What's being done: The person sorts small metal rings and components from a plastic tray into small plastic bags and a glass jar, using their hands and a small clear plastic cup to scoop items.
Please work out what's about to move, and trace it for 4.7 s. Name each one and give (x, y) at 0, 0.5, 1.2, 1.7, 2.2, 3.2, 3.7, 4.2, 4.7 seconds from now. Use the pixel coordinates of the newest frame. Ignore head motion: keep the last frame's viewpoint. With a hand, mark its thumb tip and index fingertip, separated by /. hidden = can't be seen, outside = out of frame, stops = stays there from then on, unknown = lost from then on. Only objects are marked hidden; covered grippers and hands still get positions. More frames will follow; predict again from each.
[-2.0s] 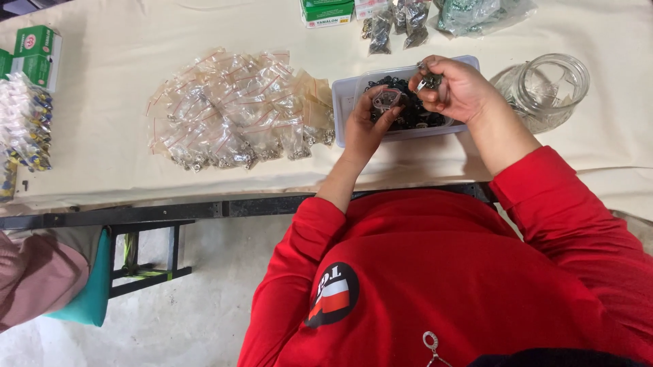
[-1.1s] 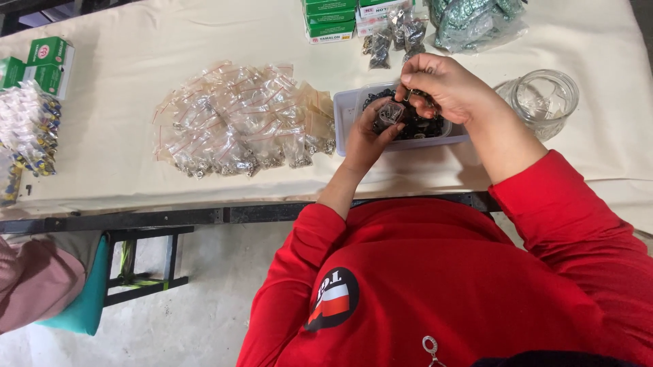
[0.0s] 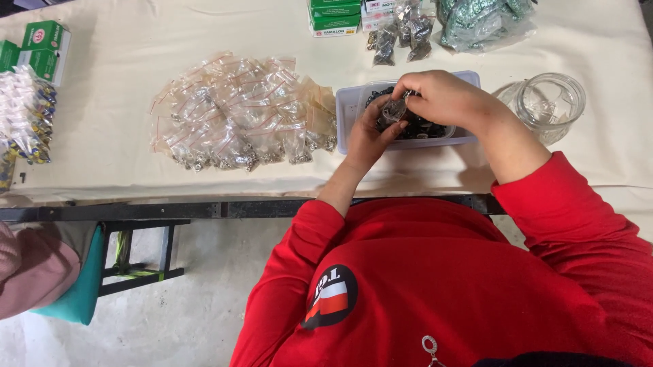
handful of small metal fasteners: (405, 97) hidden hidden (426, 87) (430, 86) (434, 72) (397, 105) (392, 101) (396, 108)
right hand: (413, 99)/(397, 101) (411, 100)/(407, 103) (403, 102)/(393, 101) (417, 75)/(415, 62) (413, 80)/(411, 73) (426, 63)/(419, 53) (396, 88)/(389, 96) (392, 96)/(380, 97) (405, 93)/(392, 88)

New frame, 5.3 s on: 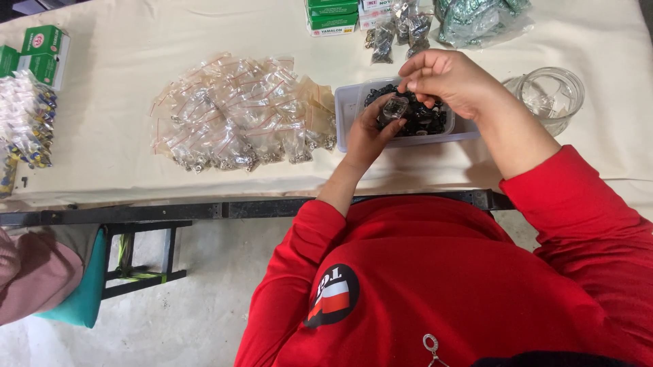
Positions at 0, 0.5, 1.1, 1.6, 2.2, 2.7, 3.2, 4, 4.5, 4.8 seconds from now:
small clear zip bag: (393, 109) (393, 108) (393, 109) (393, 108) (389, 113) (390, 112) (390, 126) (398, 142) (396, 169) (393, 164)
left hand: (403, 122)/(393, 96) (403, 122)/(392, 94) (402, 123)/(390, 97) (402, 123)/(390, 97) (402, 124)/(390, 96) (403, 116)/(399, 88) (399, 114)/(394, 65) (411, 155)/(398, 78) (405, 183)/(404, 111) (410, 180)/(396, 100)
right hand: (408, 86)/(403, 75) (406, 91)/(392, 84) (400, 90)/(392, 92) (404, 93)/(394, 90) (401, 112)/(393, 105) (408, 105)/(397, 104) (400, 122)/(390, 101) (413, 148)/(405, 130) (405, 176)/(395, 159) (400, 161)/(391, 155)

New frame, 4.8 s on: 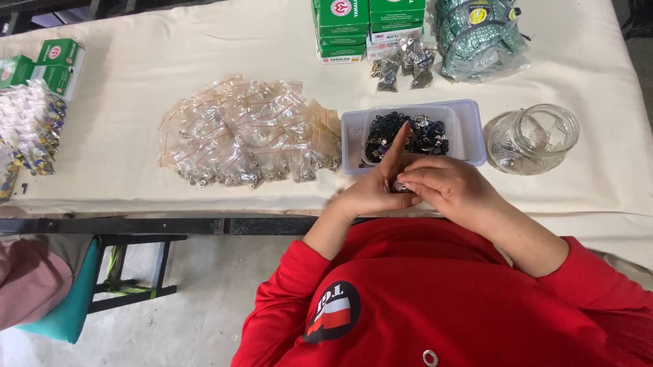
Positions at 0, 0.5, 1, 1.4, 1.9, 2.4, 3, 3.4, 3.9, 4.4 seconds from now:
small clear zip bag: (400, 187) (421, 62) (409, 70) stops
small yellowish clear plastic bag: hidden hidden hidden hidden hidden hidden hidden hidden (323, 121) (347, 128)
left hand: (415, 202)/(404, 126) (387, 207)/(391, 170) (364, 207)/(380, 183) (362, 204)/(378, 181) (362, 205)/(379, 182) (359, 205)/(375, 182) (360, 203)/(377, 183) (328, 139)/(322, 120) (326, 127)/(323, 132) (358, 138)/(351, 135)
right hand: (407, 183)/(399, 178) (429, 43)/(424, 38) (409, 52)/(406, 55) (422, 48)/(414, 47) (424, 51)/(409, 49) (426, 49)/(415, 46) (398, 150)/(394, 147) (400, 153)/(397, 149) (400, 153)/(397, 150) (397, 140)/(385, 126)

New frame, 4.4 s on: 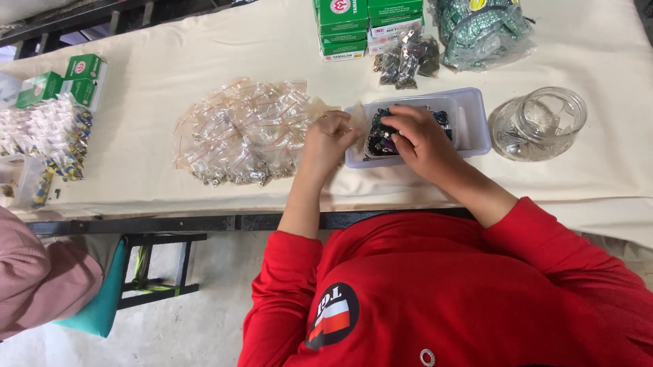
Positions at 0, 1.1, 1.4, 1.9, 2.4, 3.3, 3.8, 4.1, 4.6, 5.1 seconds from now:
small yellowish clear plastic bag: (347, 124) (390, 123) (397, 122) (393, 133) (397, 129) (402, 115) (395, 102) (388, 104) (388, 114) (393, 123)
handful of silver metal fasteners: hidden (379, 134) (383, 132) (381, 139) (384, 133) (403, 130) (413, 129) (411, 131) (414, 133) (421, 126)
left hand: (358, 134)/(351, 132) (388, 153)/(378, 113) (394, 147)/(385, 113) (401, 157)/(383, 103) (406, 134)/(396, 110) (417, 121)/(387, 74) (412, 114)/(379, 75) (398, 107)/(363, 78) (389, 117)/(360, 89) (406, 155)/(401, 110)
right hand: (396, 134)/(383, 121) (408, 113)/(409, 110) (416, 114)/(421, 110) (409, 124)/(412, 127) (413, 116)/(407, 123) (406, 109)/(409, 109) (412, 109)/(410, 111) (408, 110)/(405, 113) (407, 117)/(405, 115) (397, 127)/(399, 123)

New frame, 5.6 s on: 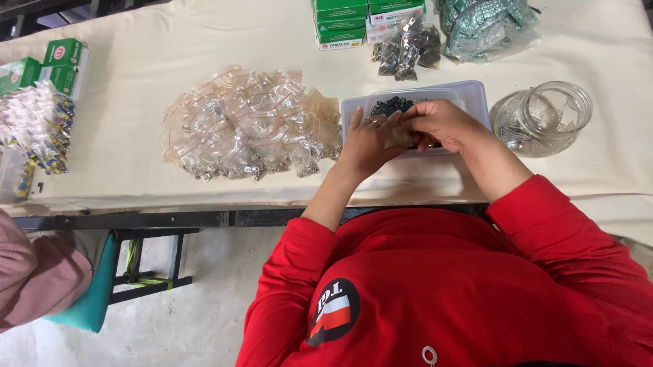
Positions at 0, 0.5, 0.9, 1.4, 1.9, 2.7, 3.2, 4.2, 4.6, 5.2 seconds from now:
handful of silver metal fasteners: (430, 115) (439, 107) (435, 105) (434, 102) (424, 107) hidden hidden hidden (423, 92) (413, 99)
left hand: (403, 150)/(399, 112) (403, 121)/(394, 91) (414, 126)/(402, 94) (402, 122)/(387, 92) (402, 125)/(388, 92) (398, 120)/(380, 91) (398, 121)/(380, 92) (400, 126)/(387, 96) stops
right hand: (398, 126)/(400, 122) (433, 100)/(423, 92) (422, 98)/(412, 93) (412, 95)/(405, 95) (395, 101)/(393, 103) (412, 139)/(417, 141) (410, 144)/(422, 143) (403, 101)/(402, 107) (417, 76)/(404, 84) (408, 96)/(395, 93)

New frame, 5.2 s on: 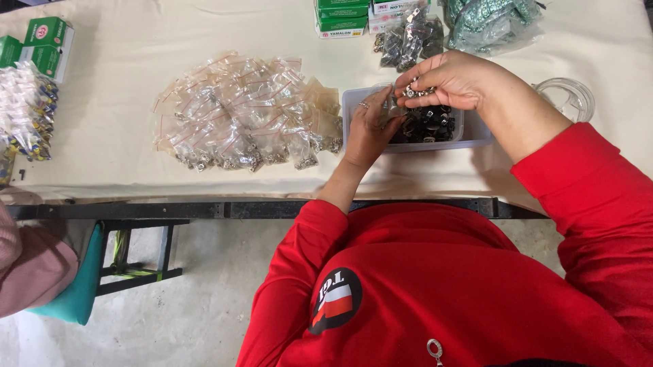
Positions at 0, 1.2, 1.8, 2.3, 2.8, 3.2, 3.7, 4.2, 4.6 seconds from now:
right hand: (413, 88)/(399, 85) (412, 75)/(399, 73) (408, 91)/(397, 88) (421, 81)/(408, 73) (411, 91)/(398, 86) (411, 90)/(398, 87) (419, 71)/(404, 76) (410, 93)/(400, 87) (410, 97)/(394, 88)

